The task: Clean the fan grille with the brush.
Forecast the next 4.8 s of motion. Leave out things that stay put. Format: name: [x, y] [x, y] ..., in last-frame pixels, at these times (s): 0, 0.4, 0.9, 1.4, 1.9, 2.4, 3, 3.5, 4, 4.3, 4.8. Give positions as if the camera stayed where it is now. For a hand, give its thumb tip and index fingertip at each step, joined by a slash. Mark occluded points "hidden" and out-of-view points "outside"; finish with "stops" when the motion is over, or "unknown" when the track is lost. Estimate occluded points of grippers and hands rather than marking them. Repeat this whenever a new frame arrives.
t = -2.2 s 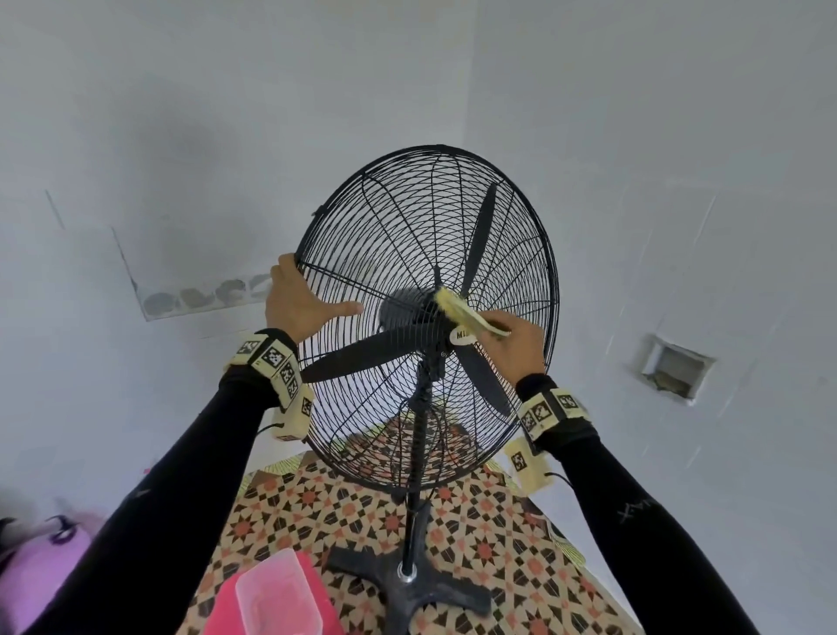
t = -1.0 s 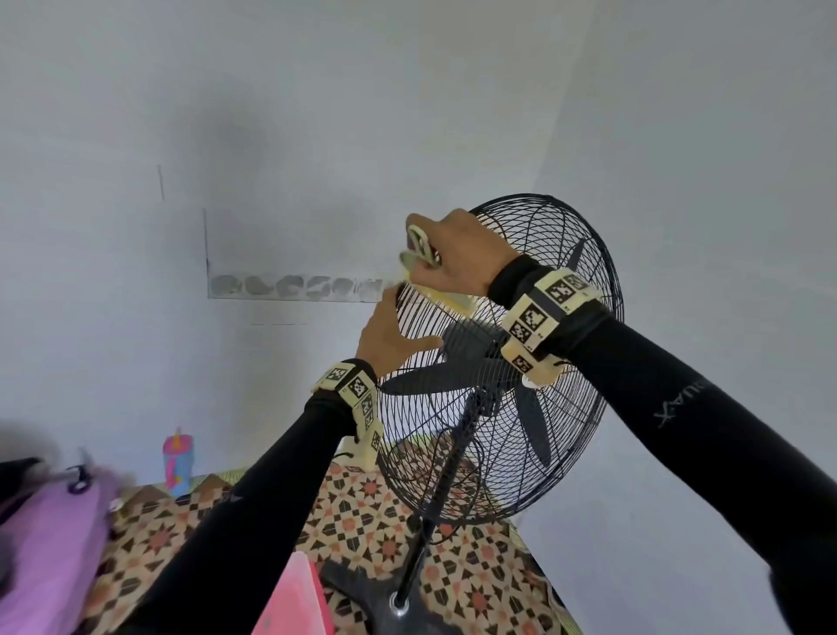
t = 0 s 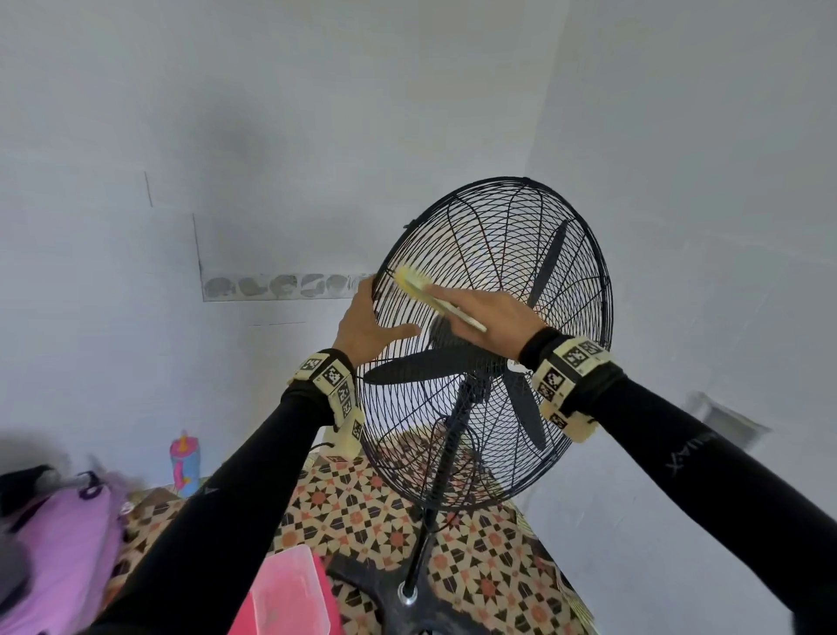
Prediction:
yellow-bristled hand brush: [430, 297] [452, 302] [510, 343] [517, 347] [526, 354] [538, 357] [427, 310] [382, 296] [381, 320] [397, 277] [390, 318]
black pedestal fan: [481, 344] [486, 343] [491, 342] [503, 342] [506, 339] [507, 338] [501, 341] [482, 339] [472, 339] stops
left hand: [422, 325]/[383, 279] [423, 326]/[383, 279] [418, 326]/[379, 283] [419, 324]/[375, 291] [417, 328]/[370, 299] [421, 327]/[369, 299] [357, 339]/[366, 332] [315, 313]/[364, 339] [308, 310]/[364, 340] [320, 313]/[365, 339] [319, 316]/[365, 338]
right hand: [452, 323]/[436, 286] [468, 330]/[457, 296] [514, 361]/[506, 333] [519, 363]/[513, 334] [540, 379]/[531, 350] [537, 374]/[533, 348] [440, 343]/[422, 319] [410, 337]/[379, 323] [418, 359]/[381, 351] [415, 320]/[383, 297] [415, 359]/[376, 340]

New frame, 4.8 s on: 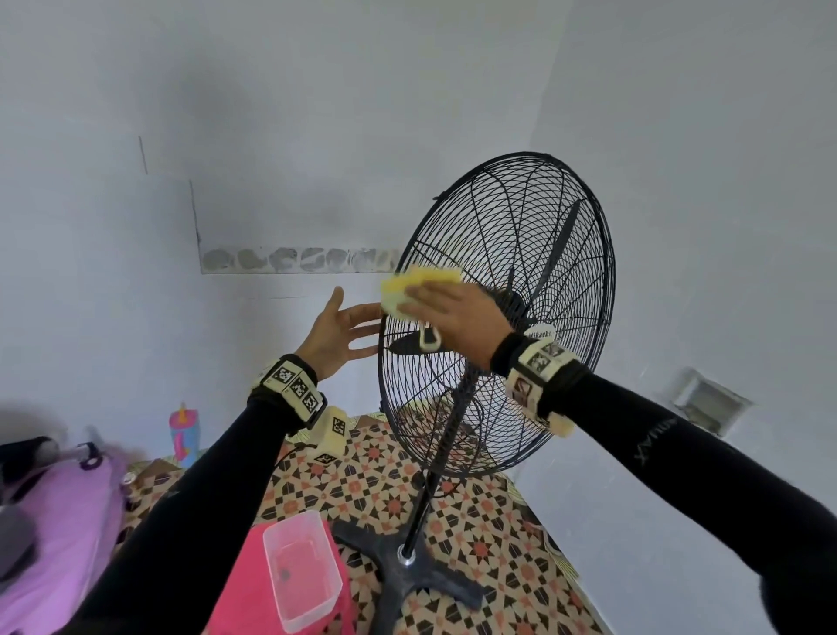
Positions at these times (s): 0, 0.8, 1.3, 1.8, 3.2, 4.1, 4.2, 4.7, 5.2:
yellow-bristled hand brush: [416, 291] [432, 300] [421, 348] [452, 329] [481, 293] [477, 336] [477, 340] [500, 307] [495, 343]
left hand: [343, 288]/[387, 310] [354, 292]/[386, 312] [391, 307]/[385, 316] [396, 301]/[379, 301] [423, 258]/[400, 272] stops
right hand: [439, 331]/[403, 312] [460, 349]/[429, 310] [461, 377]/[425, 350] [467, 342]/[455, 308] [497, 297]/[488, 304] [498, 323]/[491, 336] [500, 322]/[492, 332] [518, 309]/[509, 319] [512, 333]/[505, 344]

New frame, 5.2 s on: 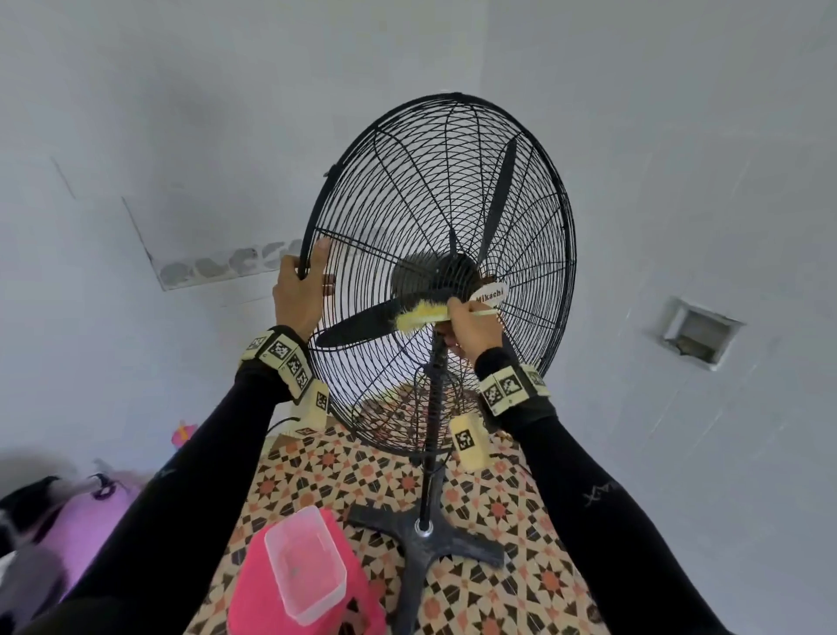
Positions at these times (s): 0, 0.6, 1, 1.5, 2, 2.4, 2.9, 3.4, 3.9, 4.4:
yellow-bristled hand brush: [435, 314] [456, 290] [453, 301] [460, 311] [478, 279] [467, 295] [472, 308] [476, 304] [497, 301] [445, 327]
black pedestal fan: [438, 275] [443, 273] [441, 273] [442, 274] [444, 273] [444, 273] [444, 275] [442, 274] [439, 275] [420, 275]
left hand: [324, 240]/[318, 260] [325, 239]/[320, 262] [325, 237]/[320, 259] [323, 241]/[321, 264] [324, 242]/[322, 264] [327, 241]/[324, 261] [326, 237]/[317, 262] [324, 239]/[318, 267] [327, 239]/[323, 264] [319, 242]/[323, 276]
right hand: [451, 300]/[447, 313] [473, 284]/[467, 291] [473, 292]/[466, 302] [477, 296]/[473, 304] [489, 286]/[487, 290] [482, 301]/[482, 304] [490, 302]/[493, 306] [493, 301]/[501, 309] [501, 308]/[511, 315] [462, 320]/[464, 326]

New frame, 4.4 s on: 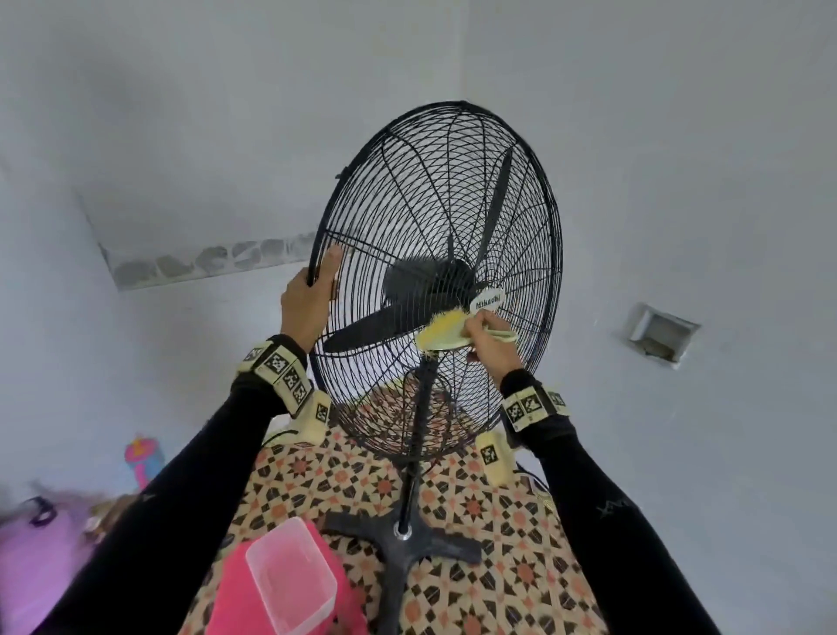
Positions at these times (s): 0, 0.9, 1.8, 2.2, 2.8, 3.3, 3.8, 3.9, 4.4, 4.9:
yellow-bristled hand brush: [452, 333] [456, 325] [403, 349] [364, 369] [363, 360] [319, 360] [299, 376] [338, 371] [337, 356] [331, 383]
black pedestal fan: [435, 281] [438, 283] [421, 288] [410, 290] [398, 289] [396, 285] [394, 286] [394, 286] [393, 283] [409, 281]
left hand: [336, 246]/[334, 281] [312, 295]/[338, 314] [316, 296]/[332, 310] [312, 295]/[329, 306] [321, 298]/[334, 321] [320, 302]/[336, 322] [321, 302]/[336, 322] [318, 302]/[336, 321] [323, 305]/[344, 333] [319, 304]/[336, 320]
right hand: [468, 325]/[472, 331] [471, 326]/[469, 333] [412, 351]/[410, 360] [378, 369]/[377, 382] [385, 363]/[383, 374] [296, 374]/[305, 365] [290, 385]/[292, 388] [322, 377]/[324, 379] [315, 374]/[320, 374] [310, 425]/[314, 413]

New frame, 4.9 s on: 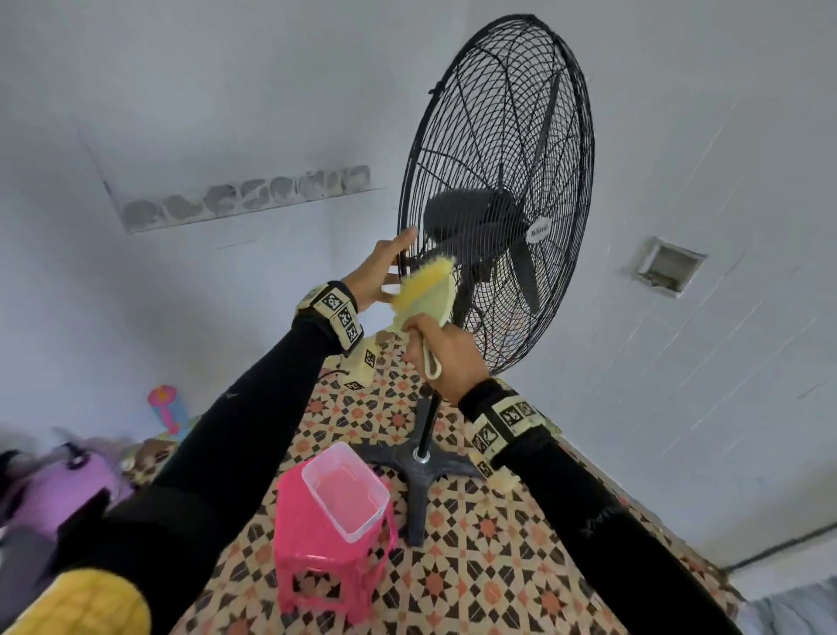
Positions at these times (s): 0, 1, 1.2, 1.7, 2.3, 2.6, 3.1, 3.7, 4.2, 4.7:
yellow-bristled hand brush: [426, 301] [445, 299] [458, 351] [472, 349] [475, 362] [473, 317] [469, 341] [484, 322] [493, 304] [501, 277]
black pedestal fan: [496, 203] [522, 203] [525, 204] [529, 202] [528, 206] [515, 206] [522, 206] [523, 206] [511, 205] [519, 205]
left hand: [418, 225]/[410, 247] [417, 248]/[437, 287] [403, 253]/[426, 277] [401, 259]/[429, 280] [403, 263]/[423, 275] [400, 268]/[409, 281] [399, 266]/[426, 275] [404, 263]/[426, 278] [391, 269]/[397, 278] [398, 265]/[417, 278]
right hand: [412, 339]/[411, 329] [443, 328]/[435, 329] [458, 379]/[456, 385] [478, 362]/[479, 334] [486, 353]/[487, 344] [486, 319]/[490, 308] [480, 327]/[484, 323] [496, 297]/[500, 297] [508, 292]/[509, 292] [521, 265]/[518, 271]

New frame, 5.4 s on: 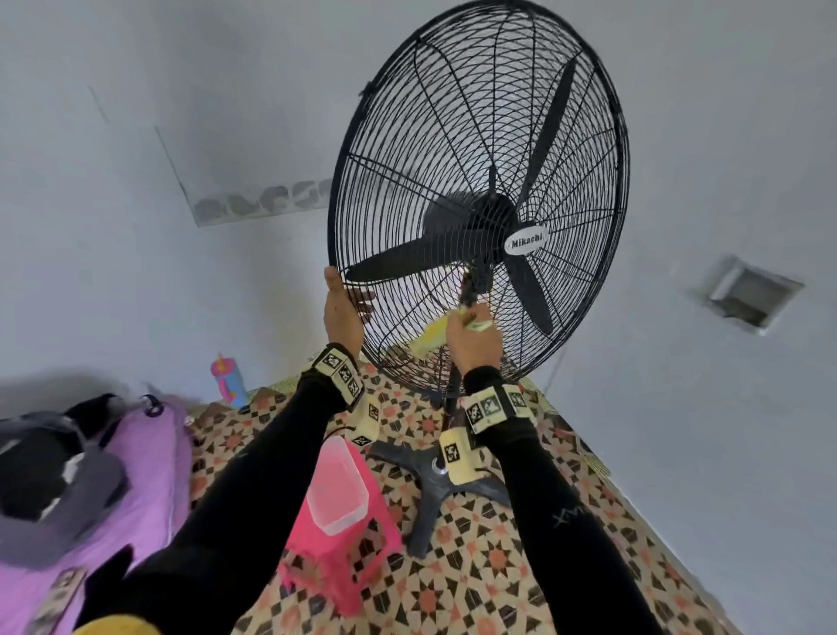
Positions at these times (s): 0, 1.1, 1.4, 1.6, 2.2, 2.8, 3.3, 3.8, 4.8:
yellow-bristled hand brush: [439, 333] [431, 290] [439, 331] [453, 263] [456, 311] [474, 257] [475, 267] [489, 243] [513, 248]
left hand: [329, 270]/[375, 290] [326, 272]/[361, 282] stops
right hand: [457, 314]/[459, 318] [444, 276]/[449, 274] [453, 302]/[458, 305] [475, 251]/[477, 257] [469, 279]/[471, 285] [491, 232]/[491, 244] [484, 248]/[489, 258] [504, 226]/[505, 233] [522, 257]/[532, 244]

